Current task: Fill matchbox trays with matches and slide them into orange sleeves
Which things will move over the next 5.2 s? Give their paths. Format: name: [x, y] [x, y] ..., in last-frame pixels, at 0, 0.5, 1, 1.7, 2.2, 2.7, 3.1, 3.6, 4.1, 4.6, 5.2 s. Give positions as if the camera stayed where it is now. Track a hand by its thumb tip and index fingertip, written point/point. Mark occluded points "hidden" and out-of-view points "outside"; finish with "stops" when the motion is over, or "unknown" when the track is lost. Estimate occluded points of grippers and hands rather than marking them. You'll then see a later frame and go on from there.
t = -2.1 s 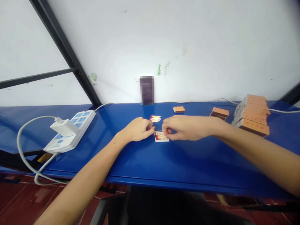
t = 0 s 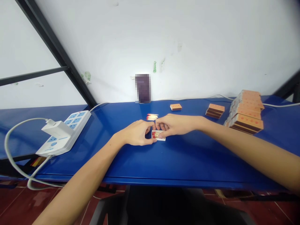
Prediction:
left hand: [157, 140]/[155, 133] [159, 142]/[154, 134] [161, 143]/[155, 134] [161, 143]/[153, 134] [161, 143]/[153, 135] [160, 143]/[153, 135] [160, 145]/[153, 135] [143, 121]/[146, 118] [144, 122]/[148, 119] stops
right hand: [160, 138]/[161, 133] [161, 135]/[163, 133] [163, 135]/[164, 134] [160, 135]/[164, 134] [164, 136]/[164, 133] [159, 116]/[164, 122] [159, 121]/[157, 120] [159, 123]/[152, 121] [160, 123]/[154, 124] [160, 122]/[153, 122] [160, 122]/[153, 121]

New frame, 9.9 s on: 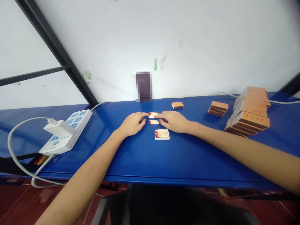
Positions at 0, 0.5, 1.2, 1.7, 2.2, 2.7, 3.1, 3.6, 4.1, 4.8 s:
small bunch of red-tipped matches: [154, 122] [154, 122] [154, 122] [154, 123] [156, 122] [158, 122] [160, 129] hidden hidden hidden
left hand: [145, 120]/[150, 116] [145, 121]/[149, 118] [150, 123]/[149, 123] [153, 123]/[150, 124] [155, 124]/[153, 123] [157, 124]/[154, 126] [160, 131]/[155, 134] [156, 122]/[154, 126] [152, 124]/[151, 126] [151, 121]/[150, 125]
right hand: [160, 120]/[153, 117] [160, 121]/[153, 117] [156, 124]/[155, 123] [157, 123]/[158, 125] [159, 124]/[157, 120] [162, 125]/[164, 125] [164, 133]/[173, 136] [167, 135]/[176, 136] [165, 130]/[168, 134] [165, 126]/[168, 128]

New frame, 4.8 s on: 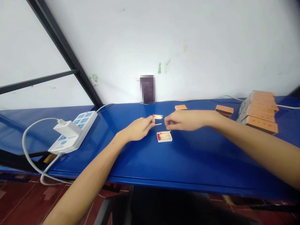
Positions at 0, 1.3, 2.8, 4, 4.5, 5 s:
single red-tipped match: [158, 124] [159, 132] hidden hidden hidden hidden
left hand: [155, 124]/[154, 127] [161, 136]/[161, 134] [149, 123]/[153, 118] [151, 123]/[155, 120] [153, 124]/[156, 121] [155, 122]/[156, 123]
right hand: [169, 129]/[171, 131] [162, 135]/[167, 133] [163, 122]/[157, 120] stops

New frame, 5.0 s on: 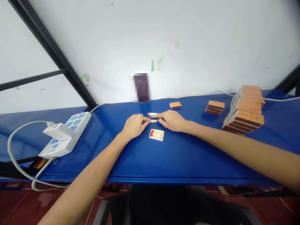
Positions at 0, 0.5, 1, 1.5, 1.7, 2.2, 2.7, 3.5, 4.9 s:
small bunch of red-tipped matches: [154, 121] [153, 121] [152, 122] [153, 122] [153, 122] [154, 125] [156, 130] hidden hidden
left hand: [150, 121]/[151, 121] [150, 121]/[150, 122] [150, 122]/[151, 123] [151, 122]/[150, 124] [151, 122]/[150, 124] [153, 125]/[151, 130] [157, 129]/[155, 132] [152, 131]/[152, 132] [156, 138]/[153, 134]
right hand: [159, 118]/[154, 118] [156, 121]/[154, 124] [156, 123]/[155, 124] [156, 122]/[156, 122] [155, 123]/[156, 121] [157, 127]/[163, 129] [160, 135]/[166, 136] [161, 133]/[163, 133] [158, 140]/[162, 137]

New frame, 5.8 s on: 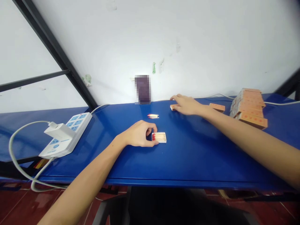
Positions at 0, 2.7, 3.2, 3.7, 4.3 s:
orange matchbox sleeve: [174, 108] hidden [215, 105] stops
left hand: [158, 144]/[154, 137] [142, 107]/[142, 107] [126, 111]/[127, 114] [123, 109]/[126, 112] [123, 112]/[125, 113]

